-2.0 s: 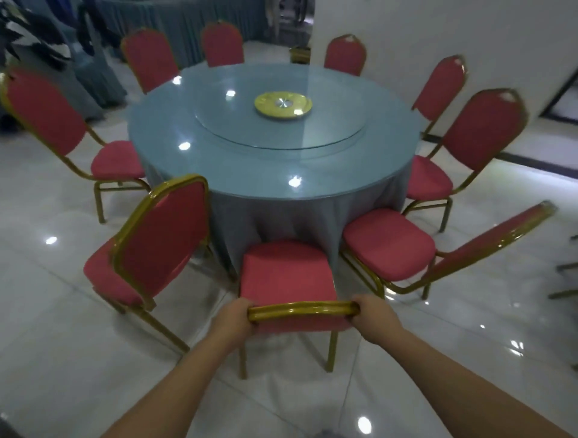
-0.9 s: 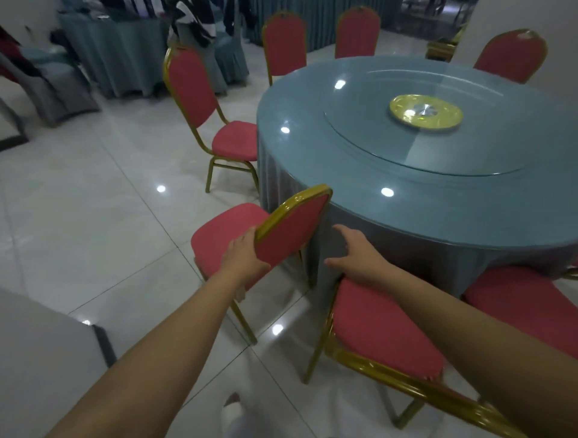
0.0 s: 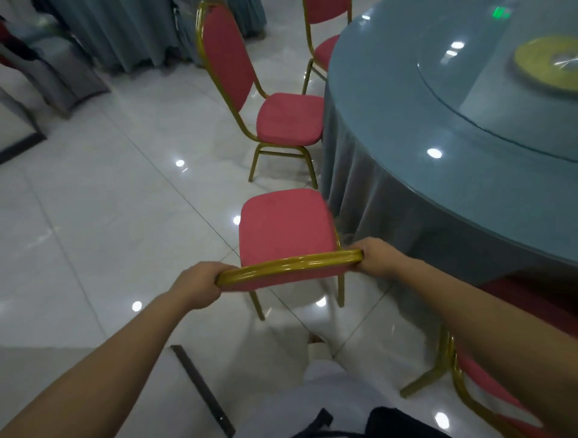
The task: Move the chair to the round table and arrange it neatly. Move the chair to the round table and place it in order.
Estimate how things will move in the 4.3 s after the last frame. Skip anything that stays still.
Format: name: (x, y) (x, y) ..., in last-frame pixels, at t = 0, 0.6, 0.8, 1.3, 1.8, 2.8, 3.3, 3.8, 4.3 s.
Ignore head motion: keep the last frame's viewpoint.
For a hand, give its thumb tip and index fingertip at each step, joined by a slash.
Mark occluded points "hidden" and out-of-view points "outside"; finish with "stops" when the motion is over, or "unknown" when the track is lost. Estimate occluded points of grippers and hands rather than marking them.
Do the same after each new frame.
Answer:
red chair with gold frame: (287, 244) (270, 237) (280, 253) (326, 251) (344, 245) (336, 211) stops
red chair with gold frame: (262, 99) (262, 99) (262, 99) (262, 99) (262, 99) (262, 99) (262, 99) (260, 85) (266, 96)
left hand: (218, 284)/(241, 273) (181, 237)/(209, 238) (190, 230)/(214, 237) (252, 213)/(254, 221) (267, 200)/(276, 208) (209, 115)/(221, 90) (186, 50)/(191, 30) (197, 17)/outside (213, 23)/(223, 20)
right hand: (347, 269)/(349, 269) (305, 284)/(292, 282) (282, 325)/(275, 313) (322, 315)/(316, 308) (341, 295)/(336, 290) (232, 117)/(255, 117) (216, 78)/(225, 74) (189, 26)/(209, 23) (196, 36)/(195, 25)

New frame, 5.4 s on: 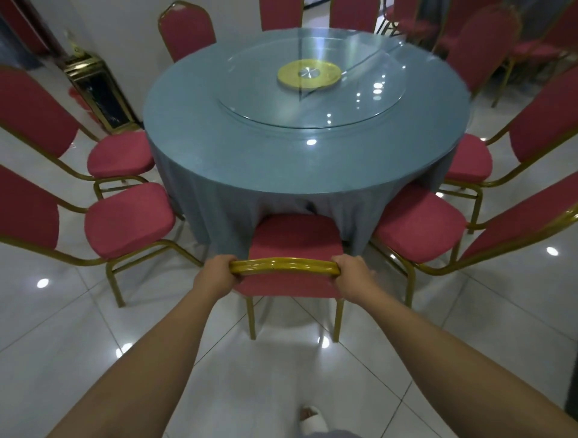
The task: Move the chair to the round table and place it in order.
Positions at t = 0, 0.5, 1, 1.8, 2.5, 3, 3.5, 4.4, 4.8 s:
red chair with gold frame: (294, 257) (293, 252) (278, 259) stops
red chair with gold frame: (99, 221) (99, 221) (99, 221) (99, 221) (70, 209) (75, 208) (102, 219) (148, 210) (147, 209)
left hand: (240, 281)/(238, 276) (239, 271)/(240, 262) (191, 285)/(172, 255) outside outside outside outside (41, 169)/(50, 168) (39, 171)/(44, 170)
right hand: (333, 279)/(333, 280) (327, 266)/(326, 261) (232, 260)/(239, 242) (56, 258)/(55, 248) outside outside (2, 231)/outside (53, 206)/(51, 204) (52, 208)/(43, 204)

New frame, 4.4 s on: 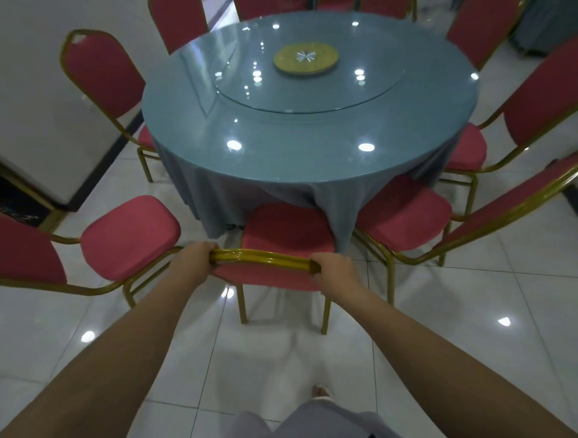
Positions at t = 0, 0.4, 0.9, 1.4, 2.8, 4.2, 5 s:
red chair with gold frame: (282, 253) (281, 252) (276, 255) (265, 253) (198, 233) stops
red chair with gold frame: (99, 248) (99, 248) (99, 248) (99, 248) (77, 243) (144, 208) (157, 193)
left hand: (211, 263)/(217, 256) (209, 268)/(213, 262) (205, 267)/(206, 270) (185, 276)/(191, 247) outside (11, 164)/(11, 163) (36, 147)/(37, 148)
right hand: (319, 275)/(314, 274) (311, 280)/(308, 279) (309, 283)/(304, 280) (260, 286)/(276, 249) outside (27, 195)/(28, 196) (42, 175)/(49, 173)

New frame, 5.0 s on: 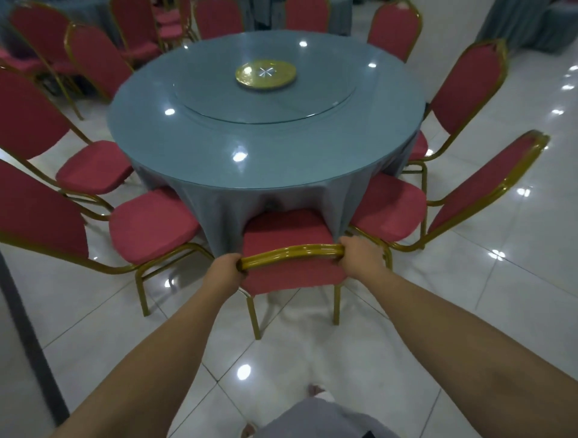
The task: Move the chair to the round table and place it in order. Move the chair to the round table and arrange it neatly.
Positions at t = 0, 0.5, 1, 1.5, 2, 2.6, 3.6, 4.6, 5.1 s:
red chair with gold frame: (289, 253) (287, 257) (287, 267) (235, 257) stops
red chair with gold frame: (117, 226) (117, 226) (117, 226) (117, 226) (117, 226) (117, 226) (123, 233) (140, 235) (136, 236)
left hand: (243, 273)/(248, 271) (233, 278)/(240, 279) (234, 293)/(236, 290) (159, 325)/(149, 284) (19, 316)/(1, 287) outside outside outside/(24, 199) outside
right hand: (335, 261)/(337, 253) (349, 270)/(341, 266) (337, 286)/(335, 283) (183, 307)/(196, 278) (77, 297)/(98, 269) outside outside/(9, 237) outside/(12, 222) outside

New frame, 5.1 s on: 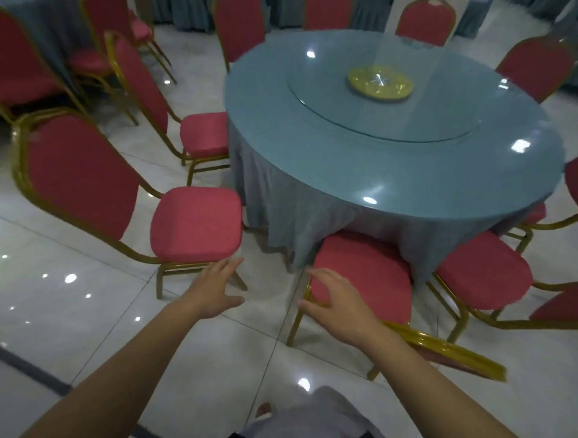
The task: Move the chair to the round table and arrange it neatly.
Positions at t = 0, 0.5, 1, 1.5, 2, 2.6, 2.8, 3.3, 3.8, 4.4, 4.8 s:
red chair with gold frame: (163, 212) (163, 212) (163, 212) (163, 210) (188, 216) (236, 218) (245, 213) (250, 214) stops
left hand: (246, 297)/(242, 254) (130, 234)/(111, 202) (26, 170)/(23, 117) (40, 136)/(63, 111) (65, 152)/(75, 146) (128, 158)/(133, 157) (138, 153)/(143, 151) (146, 152)/(149, 150) (124, 140)/(143, 121) (56, 80)/(68, 63) (82, 56)/(90, 39)
right hand: (298, 299)/(305, 266) (172, 236)/(183, 213) (80, 172)/(94, 156) (15, 165)/(48, 143) (47, 186)/(65, 167) (148, 201)/(151, 201) (162, 196)/(163, 194) (171, 192)/(174, 194) (123, 138)/(152, 134) (69, 88)/(91, 83) (95, 62)/(120, 60)

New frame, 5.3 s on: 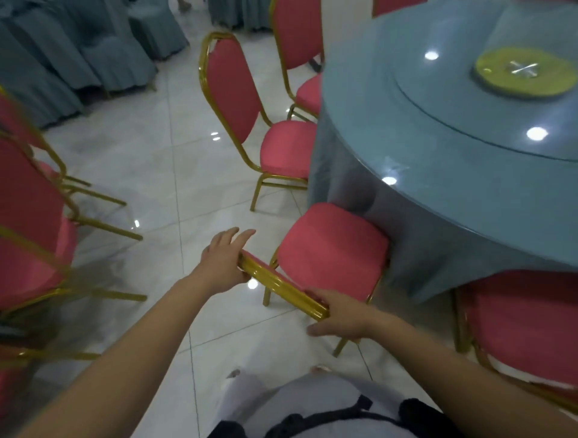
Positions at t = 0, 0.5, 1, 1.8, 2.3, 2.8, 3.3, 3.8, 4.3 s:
red chair with gold frame: (321, 262) (322, 263) (321, 292) (359, 255) (366, 249) (374, 259) stops
left hand: (251, 277)/(252, 229) (234, 256)/(244, 260) (214, 267)/(222, 269) (283, 232)/(285, 226) (287, 224)/(309, 200) (198, 203)/(212, 170) (186, 130)/(194, 109) (196, 56)/(197, 38) (211, 46)/(221, 44)
right hand: (306, 329)/(298, 292) (317, 326)/(312, 316) (242, 346)/(282, 338) (332, 286)/(338, 283) (342, 273)/(364, 264) (241, 207)/(267, 188) (221, 145)/(237, 132) (202, 95)/(220, 89) (199, 73)/(210, 68)

